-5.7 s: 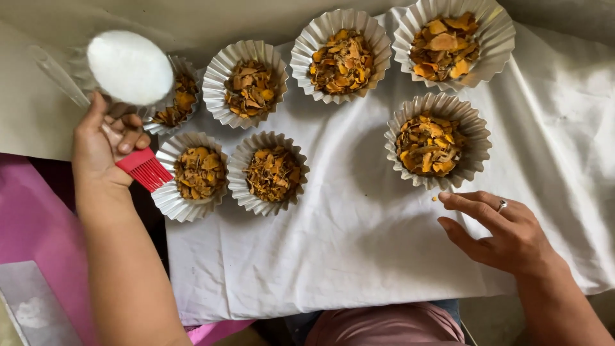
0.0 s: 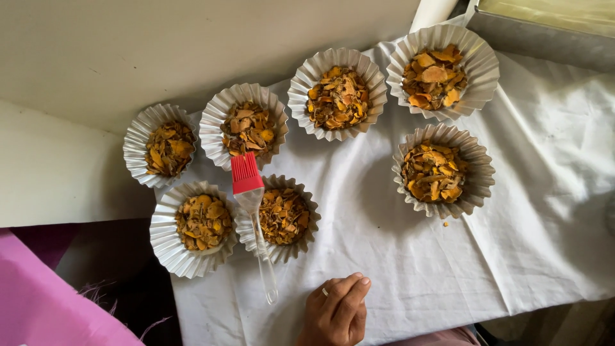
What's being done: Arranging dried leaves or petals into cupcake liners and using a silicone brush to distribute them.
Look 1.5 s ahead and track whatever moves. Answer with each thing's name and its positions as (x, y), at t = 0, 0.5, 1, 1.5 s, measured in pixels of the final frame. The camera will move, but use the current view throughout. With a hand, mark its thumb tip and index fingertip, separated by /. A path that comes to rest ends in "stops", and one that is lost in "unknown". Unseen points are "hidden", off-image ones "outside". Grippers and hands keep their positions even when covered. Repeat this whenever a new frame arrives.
fluted metal cup of dried petals: (442, 171) (442, 171) (390, 188) (378, 186)

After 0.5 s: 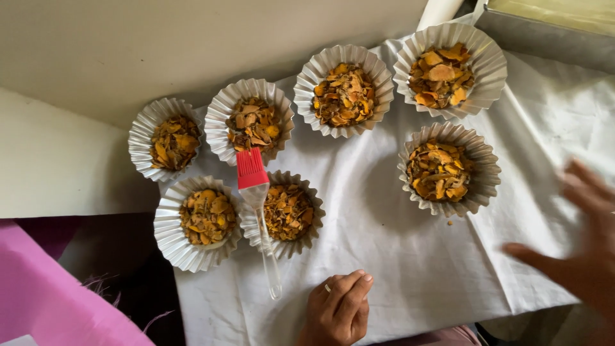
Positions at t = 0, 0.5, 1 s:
fluted metal cup of dried petals: (448, 169) (394, 187) (382, 185)
right hand: (507, 249)/(564, 183) (417, 237)/(427, 217) (424, 239)/(422, 181)

